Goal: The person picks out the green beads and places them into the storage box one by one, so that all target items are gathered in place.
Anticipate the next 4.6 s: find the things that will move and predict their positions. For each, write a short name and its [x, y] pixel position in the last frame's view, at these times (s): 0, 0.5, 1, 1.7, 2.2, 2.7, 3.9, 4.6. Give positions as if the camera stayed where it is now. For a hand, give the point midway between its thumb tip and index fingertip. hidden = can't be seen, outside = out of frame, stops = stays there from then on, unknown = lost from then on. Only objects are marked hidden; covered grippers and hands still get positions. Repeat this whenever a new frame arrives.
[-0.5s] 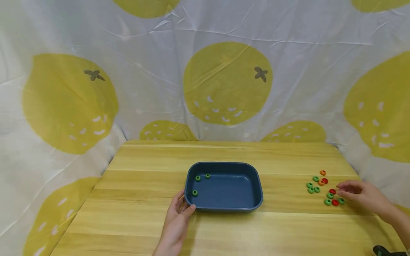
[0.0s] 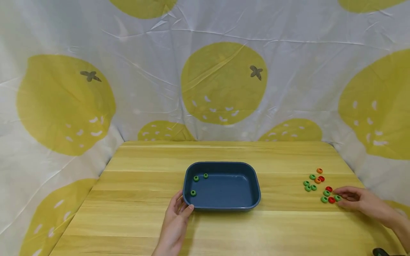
green bead: [338, 198] [337, 192] [323, 172] [285, 159] [267, 155] [251, 156] [213, 161] [198, 202]
right hand: [332, 197] [333, 193] [317, 173] [280, 161] [262, 158] [247, 159] [208, 164] [200, 164]

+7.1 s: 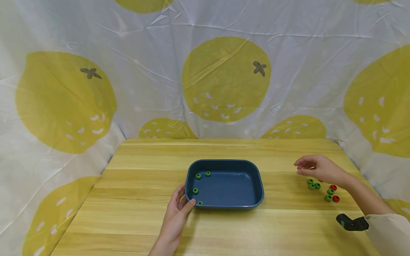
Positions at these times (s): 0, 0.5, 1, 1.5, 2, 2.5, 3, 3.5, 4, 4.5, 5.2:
green bead: [328, 198] [328, 198] [328, 198] [328, 197] [328, 196] [319, 185] [295, 174] [277, 166] [259, 164] [240, 162] [223, 164]
right hand: [293, 169] [314, 183] [328, 191] [325, 200] [323, 199] [314, 188] [291, 177] [273, 169] [254, 166] [235, 164] [218, 166]

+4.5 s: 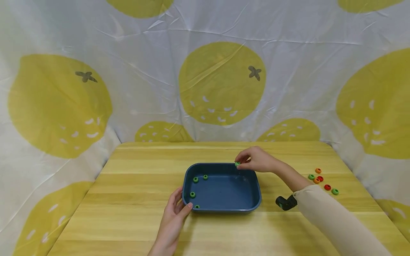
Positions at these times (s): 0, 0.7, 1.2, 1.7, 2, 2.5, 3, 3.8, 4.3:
green bead: [238, 164] [220, 166] [215, 180] stops
right hand: [233, 167] [215, 168] [223, 165] [242, 166] [253, 167] [272, 170] [287, 173] [313, 175] [328, 184]

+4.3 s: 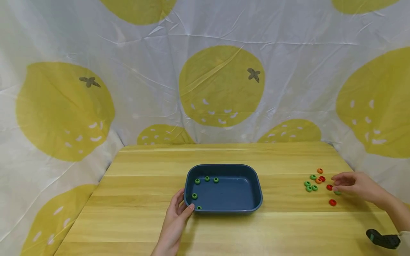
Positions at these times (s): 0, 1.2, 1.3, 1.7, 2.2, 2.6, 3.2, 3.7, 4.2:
green bead: [338, 192] [338, 189] [338, 187] [332, 179] [319, 174] [307, 171] [287, 168] [274, 165] [264, 163]
right hand: [329, 184] [334, 192] [334, 191] [329, 182] [314, 176] [301, 174] [282, 171] [270, 168] [260, 167]

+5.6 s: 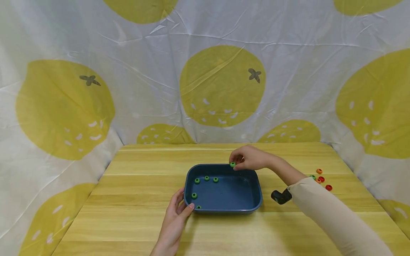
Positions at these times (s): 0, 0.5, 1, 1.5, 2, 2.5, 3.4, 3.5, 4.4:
green bead: [233, 164] [216, 168] [200, 185] stops
right hand: [228, 168] [212, 170] [212, 169] [222, 169] [234, 169] [249, 169] [276, 172] [279, 172] [310, 184]

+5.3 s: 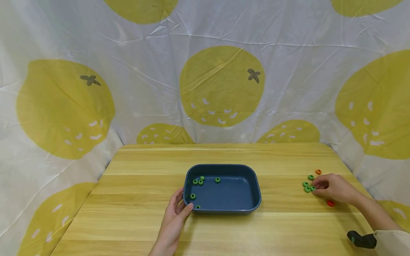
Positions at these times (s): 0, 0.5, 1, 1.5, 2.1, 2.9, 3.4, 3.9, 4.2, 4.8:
green bead: [313, 188] [311, 183] [300, 177] [284, 173] [265, 166] [236, 160] [220, 164] [229, 185] stops
right hand: [309, 192] [306, 186] [295, 180] [280, 175] [260, 169] [231, 163] [216, 167] [211, 165] [217, 165] [231, 164]

